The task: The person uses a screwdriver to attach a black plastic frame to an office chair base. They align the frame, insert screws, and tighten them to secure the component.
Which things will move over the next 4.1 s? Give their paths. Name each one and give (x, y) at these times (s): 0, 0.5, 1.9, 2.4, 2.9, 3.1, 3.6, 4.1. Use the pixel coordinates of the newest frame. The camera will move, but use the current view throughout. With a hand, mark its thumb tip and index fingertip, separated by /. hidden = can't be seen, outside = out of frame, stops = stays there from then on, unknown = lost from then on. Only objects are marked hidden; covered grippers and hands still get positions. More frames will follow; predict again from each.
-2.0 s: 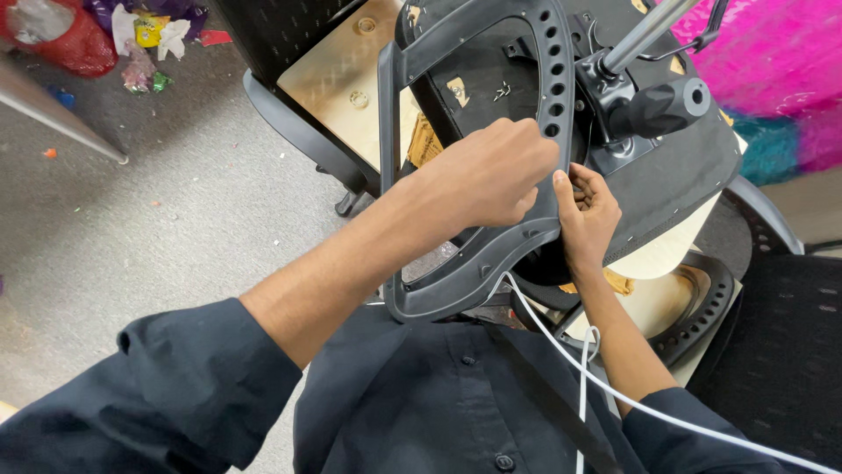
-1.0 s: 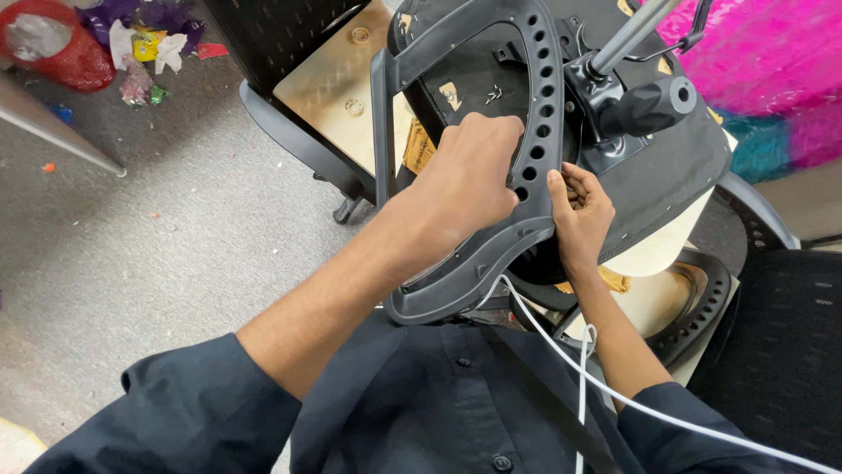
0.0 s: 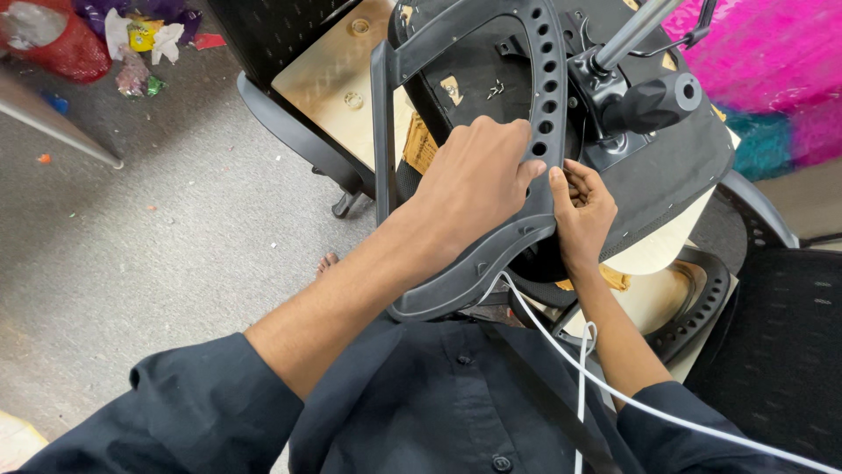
left hand: (538, 165)/(510, 159) (503, 191)/(526, 164) (505, 180)/(542, 140) (543, 171)/(524, 136) (538, 172)/(511, 120) (525, 175)/(541, 113) (550, 170)/(515, 126) (518, 176)/(549, 88)

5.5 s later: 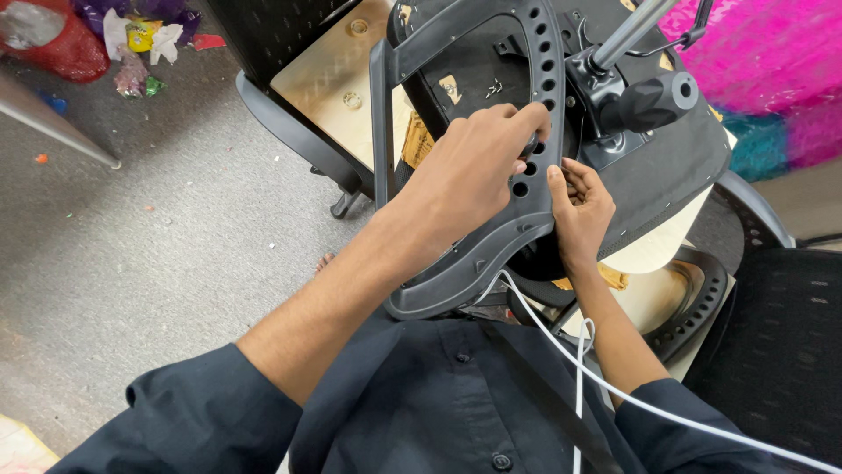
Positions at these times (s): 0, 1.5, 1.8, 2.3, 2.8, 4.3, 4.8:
left hand: (522, 166)/(538, 132) (530, 166)/(507, 132) (536, 163)/(510, 125) (518, 172)/(535, 123) (534, 167)/(501, 130) (504, 179)/(515, 133) (543, 170)/(510, 164)

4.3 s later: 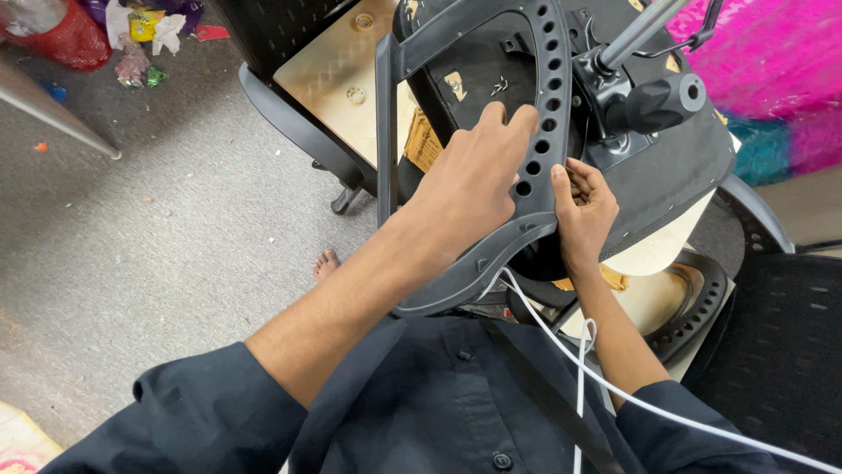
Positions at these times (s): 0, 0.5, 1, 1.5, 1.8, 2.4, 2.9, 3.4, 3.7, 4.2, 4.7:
black plastic frame with holes: (554, 93) (552, 94) (552, 93) (553, 95) (556, 92) (541, 88) (539, 111) (542, 115) stops
red and black screwdriver: hidden hidden hidden hidden (538, 158) (550, 167) (571, 179) (562, 188) (569, 191) (570, 193) (576, 196)
left hand: (508, 177)/(520, 131) (548, 169)/(515, 162) (561, 173)/(521, 132) (563, 166)/(522, 136) (578, 170)/(513, 168) (596, 200)/(521, 162) (517, 188)/(485, 165) (498, 213)/(486, 180) stops
right hand: (558, 169)/(566, 162) (558, 170)/(566, 161) (560, 170)/(566, 160) (560, 173)/(567, 164) (574, 181)/(584, 164) (531, 182)/(554, 152) (557, 187)/(579, 153) (544, 196)/(569, 148) (542, 172)/(567, 154) (556, 193)/(573, 176) (546, 181)/(566, 184)

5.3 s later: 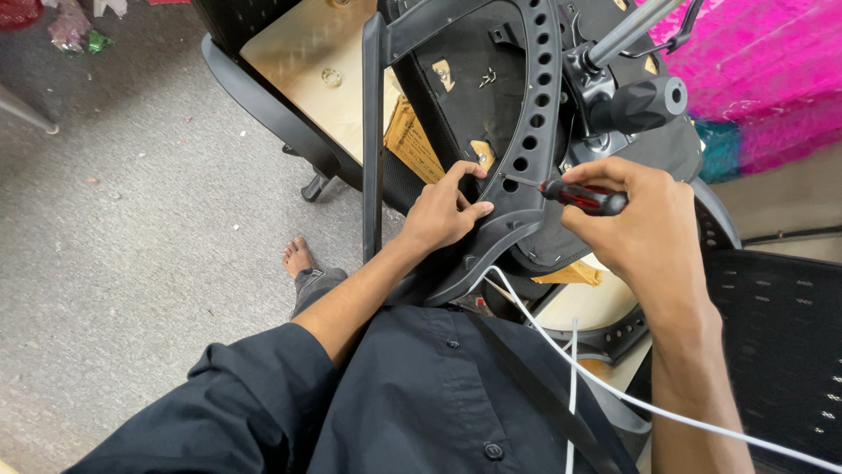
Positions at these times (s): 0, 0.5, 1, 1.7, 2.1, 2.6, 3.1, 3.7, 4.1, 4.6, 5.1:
black plastic frame with holes: (539, 111) (540, 109) (541, 110) (540, 111) (545, 108) (547, 108) (547, 108) (547, 108) (547, 108) (541, 112) (572, 118)
red and black screwdriver: (568, 194) (549, 202) (581, 202) (550, 198) (548, 200) (548, 196) (546, 195) (545, 192) (548, 200) (548, 201) (573, 193)
left hand: (490, 208)/(479, 174) (490, 209)/(480, 162) (496, 194)/(496, 166) (508, 174)/(498, 180) (508, 171)/(496, 173) (488, 121)/(484, 116) (483, 85)/(475, 78) (467, 101)/(466, 80) (399, 141)/(394, 114) (389, 182)/(376, 146) (372, 181)/(389, 126)
right hand: (568, 208)/(570, 175) (557, 199)/(576, 179) (609, 202)/(614, 189) (586, 206)/(572, 202) (578, 213)/(566, 207) (581, 212)/(566, 208) (575, 212)/(561, 207) (573, 212)/(562, 206) (579, 217)/(569, 213) (578, 220)/(571, 216) (608, 212)/(598, 209)

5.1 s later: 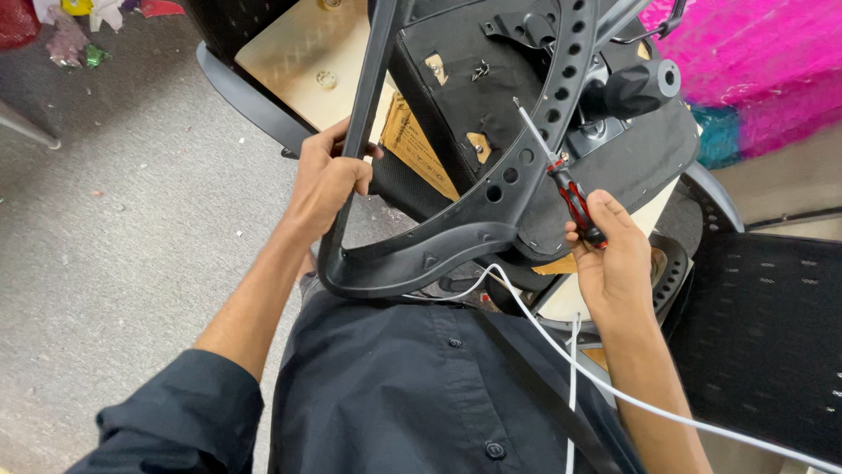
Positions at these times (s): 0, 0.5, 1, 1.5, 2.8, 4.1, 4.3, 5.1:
black plastic frame with holes: (558, 105) (518, 161) (514, 217) (503, 243) (449, 256) (448, 272) (447, 267) (455, 226)
red and black screwdriver: (564, 180) (567, 168) (569, 166) (588, 188) (593, 249) (581, 248) (583, 254) (576, 253)
left hand: (362, 179)/(377, 124) (297, 151)/(334, 115) (316, 114)/(363, 101) (383, 62)/(425, 73) (413, 63)/(447, 50) (346, 195)/(343, 191) (344, 189)/(345, 177) (414, 130)/(373, 92)
right hand: (599, 198)/(589, 196) (607, 186)/(600, 184) (609, 187)/(608, 179) (619, 216)/(622, 212) (555, 231)/(574, 236) (555, 226)/(571, 267) (555, 228)/(567, 273) (555, 229)/(558, 264)

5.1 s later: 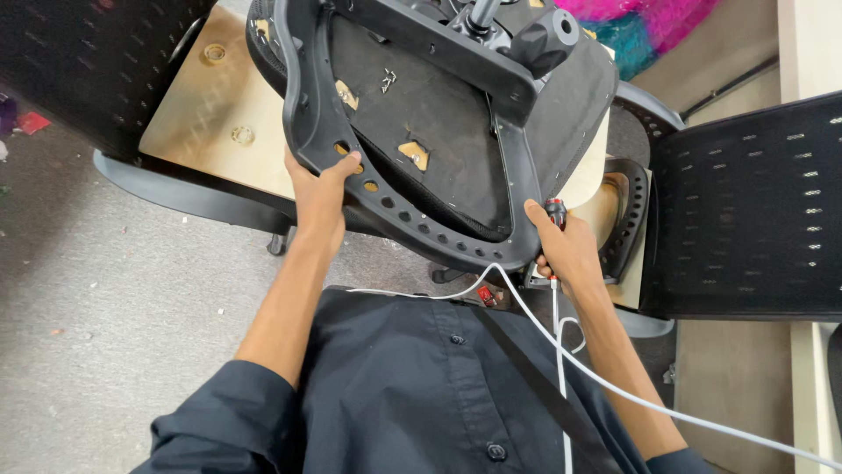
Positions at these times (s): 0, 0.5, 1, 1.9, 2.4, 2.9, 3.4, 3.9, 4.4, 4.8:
red and black screwdriver: (556, 219) (564, 220) (521, 158) (462, 135) (460, 133) (438, 133) (454, 136) (458, 134) stops
left hand: (358, 158)/(304, 133) (421, 216)/(414, 208) (432, 236)/(409, 218) (434, 235)/(403, 215) (432, 234)/(403, 211) (430, 232)/(418, 218) stops
right hand: (529, 203)/(544, 235) (532, 214)/(548, 218) (530, 127)/(521, 118) (461, 115)/(467, 85) (456, 116)/(461, 86) (449, 116)/(435, 73) (432, 135)/(444, 96) (443, 133)/(459, 93) (451, 146)/(453, 92) (443, 145)/(459, 109)

